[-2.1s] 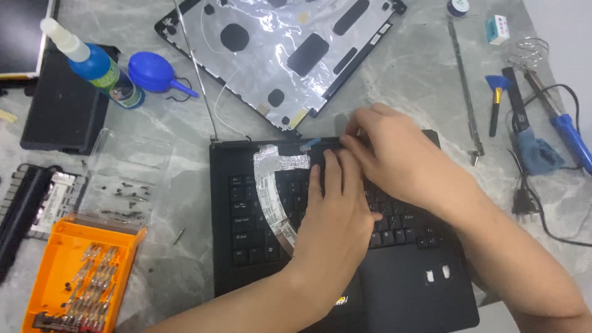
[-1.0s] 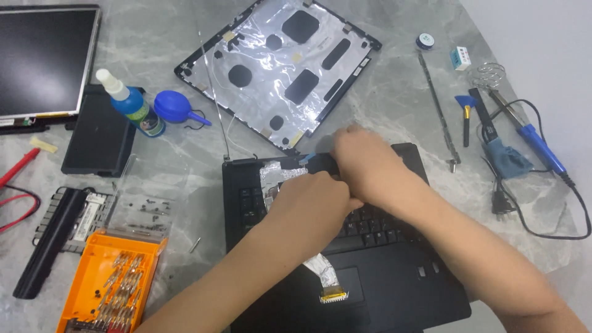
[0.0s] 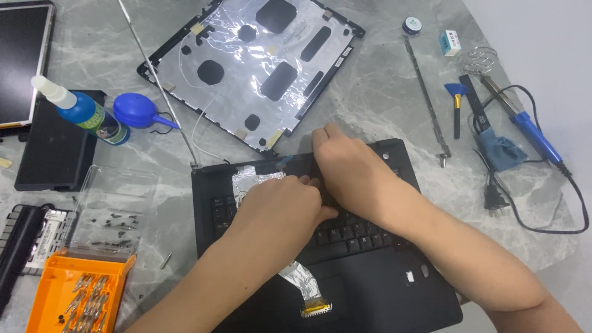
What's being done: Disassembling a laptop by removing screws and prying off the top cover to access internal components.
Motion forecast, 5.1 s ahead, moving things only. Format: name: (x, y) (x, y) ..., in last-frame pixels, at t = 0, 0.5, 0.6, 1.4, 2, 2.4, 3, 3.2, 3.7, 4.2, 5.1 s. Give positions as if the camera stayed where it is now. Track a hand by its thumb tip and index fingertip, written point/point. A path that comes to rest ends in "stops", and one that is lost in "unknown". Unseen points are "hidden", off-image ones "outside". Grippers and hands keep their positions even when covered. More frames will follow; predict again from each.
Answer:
orange and black screwdriver: hidden hidden hidden hidden (362, 140) (348, 150) (376, 152) (374, 152) (322, 139) (313, 143) (314, 135)
silver foil ribbon cable: (244, 187) (244, 187) (244, 187) (244, 187) (244, 187) (244, 187) (244, 187) (244, 187) (270, 252) (213, 276) (271, 239)
left hand: (330, 212)/(311, 197) (330, 210)/(311, 190) (329, 211)/(310, 190) (331, 209)/(311, 192) (320, 149)/(312, 145) (302, 149)/(294, 165) (93, 223)/(105, 217) (189, 199)/(198, 188) (275, 202)/(270, 181) (252, 209)/(258, 191) (240, 212)/(251, 194)
right hand: (330, 165)/(331, 157) (319, 153)/(327, 151) (319, 152)/(328, 153) (328, 153)/(333, 160) (329, 138)/(332, 150) (318, 144)/(315, 163) (378, 95)/(366, 111) (374, 98)/(371, 121) (317, 126)/(319, 127) (304, 138)/(308, 137) (311, 130)/(315, 126)

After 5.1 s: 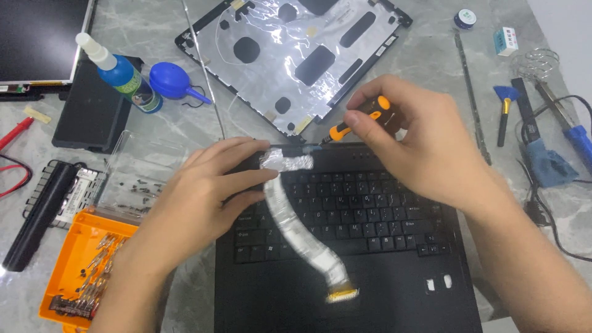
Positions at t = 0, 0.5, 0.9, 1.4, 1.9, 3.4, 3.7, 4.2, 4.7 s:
orange and black screwdriver: (352, 124) (444, 54) (428, 70) (406, 83) (383, 104) (258, 135) (250, 141) (271, 118) (257, 116)
silver foil ribbon cable: (291, 227) (296, 73) (292, 61) (239, 74) (267, 75) stops
left hand: (263, 195)/(276, 178) (258, 118)/(257, 129) (287, 154)/(282, 163) (285, 156)/(270, 150) (320, 195)/(315, 174) (306, 194)/(285, 172) (305, 193)/(284, 172) (219, 121)/(224, 111) (249, 121)/(238, 133)
right hand: (350, 118)/(353, 115) (463, 22)/(457, 37) (439, 43)/(438, 55) (415, 58)/(413, 71) (384, 86)/(385, 88) (261, 115)/(279, 120) (251, 124)/(262, 134) (255, 132)/(258, 116) (254, 143)/(258, 141)

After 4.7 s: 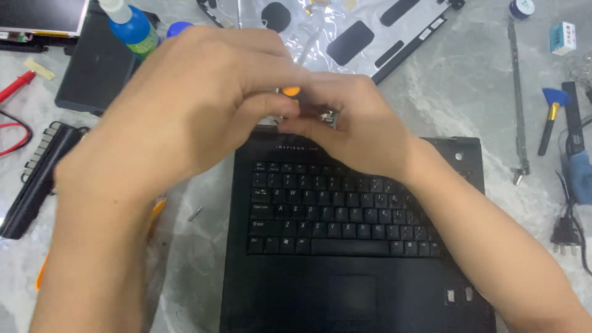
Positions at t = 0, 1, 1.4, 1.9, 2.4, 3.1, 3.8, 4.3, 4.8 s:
orange and black screwdriver: (291, 94) (291, 91) (299, 95) (304, 100) (297, 94) (305, 97) (287, 89) (293, 88) (293, 88)
left hand: (284, 99)/(270, 112) (295, 94)/(264, 102) (256, 105)/(265, 112) (248, 100)/(291, 106) (278, 103)/(262, 109) (290, 99)/(275, 104) (296, 96)/(275, 89) (323, 95)/(293, 82) (310, 104)/(323, 59)
right hand: (282, 125)/(287, 124) (276, 125)/(269, 113) (286, 117)/(308, 129) (285, 119)/(308, 131) (291, 108)/(315, 130) (291, 114)/(302, 130) (468, 39)/outside outside (324, 66)/outside

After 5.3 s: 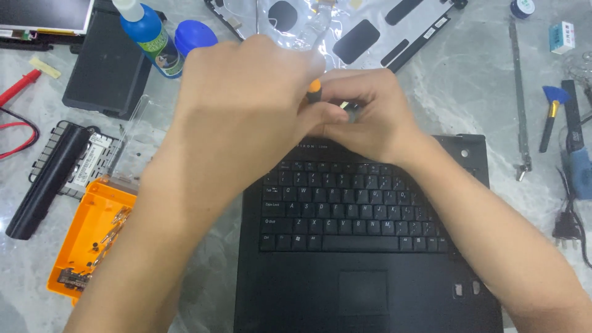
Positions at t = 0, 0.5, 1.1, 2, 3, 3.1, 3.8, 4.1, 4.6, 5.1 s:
left hand: (343, 112)/(290, 100) (331, 102)/(295, 97) (337, 109)/(287, 99) (299, 85)/(289, 90) (345, 112)/(281, 108) (338, 106)/(295, 94) (344, 112)/(283, 98) (303, 91)/(283, 90) (340, 103)/(294, 93) (338, 105)/(294, 88)
right hand: (295, 125)/(301, 120) (299, 118)/(329, 128) (317, 113)/(326, 132) (294, 123)/(292, 121) (299, 115)/(306, 138) (316, 108)/(310, 139) (298, 117)/(307, 133) (294, 120)/(296, 127) (297, 116)/(305, 127) (308, 111)/(297, 107)

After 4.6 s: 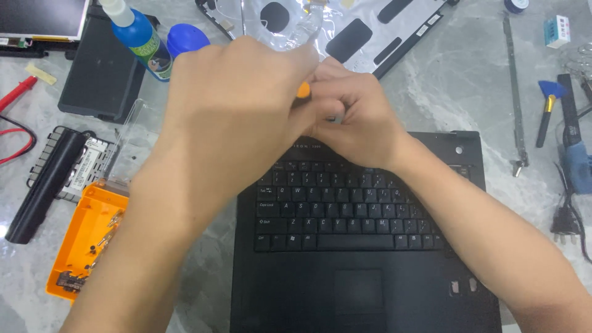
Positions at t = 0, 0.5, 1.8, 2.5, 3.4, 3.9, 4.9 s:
orange and black screwdriver: (302, 94) (306, 91) (307, 90) (304, 92) (298, 89) (230, 86) (80, 185)
left hand: (331, 103)/(284, 94) (329, 105)/(285, 89) (322, 111)/(284, 85) (325, 111)/(284, 93) (322, 99)/(279, 106) (277, 110)/(218, 119) (94, 173)/(85, 180)
right hand: (289, 116)/(297, 128) (300, 111)/(289, 107) (299, 108)/(287, 110) (297, 116)/(288, 110) (294, 116)/(291, 95) (301, 99)/(292, 86) (299, 98)/(291, 91)

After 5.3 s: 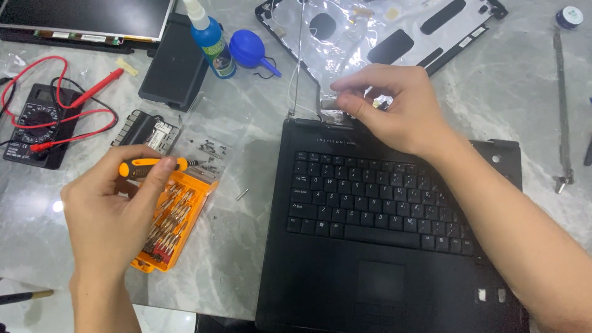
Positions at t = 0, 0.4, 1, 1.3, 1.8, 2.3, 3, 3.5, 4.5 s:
orange and black screwdriver: (155, 166) (211, 137) (381, 100) (381, 96) (380, 96) (382, 102) (371, 99) (364, 98) (386, 95)
silver foil ribbon cable: (342, 65) (344, 66) (362, 43) (367, 41) (362, 44) (365, 44) (362, 51) (369, 47) (369, 47)
left hand: (166, 160)/(162, 161) (234, 138)/(214, 126) (387, 113)/(375, 98) (382, 108)/(376, 86) (382, 107)/(366, 95) (379, 112)/(361, 100) (392, 115)/(387, 73) (416, 93)/(333, 116) (405, 106)/(365, 92)
right hand: (340, 98)/(334, 93) (362, 60)/(354, 87) (396, 44)/(372, 51) (399, 44)/(371, 61) (395, 44)/(370, 62) (394, 48)/(369, 57) (384, 55)/(371, 70) (375, 111)/(358, 96) (369, 117)/(367, 103)

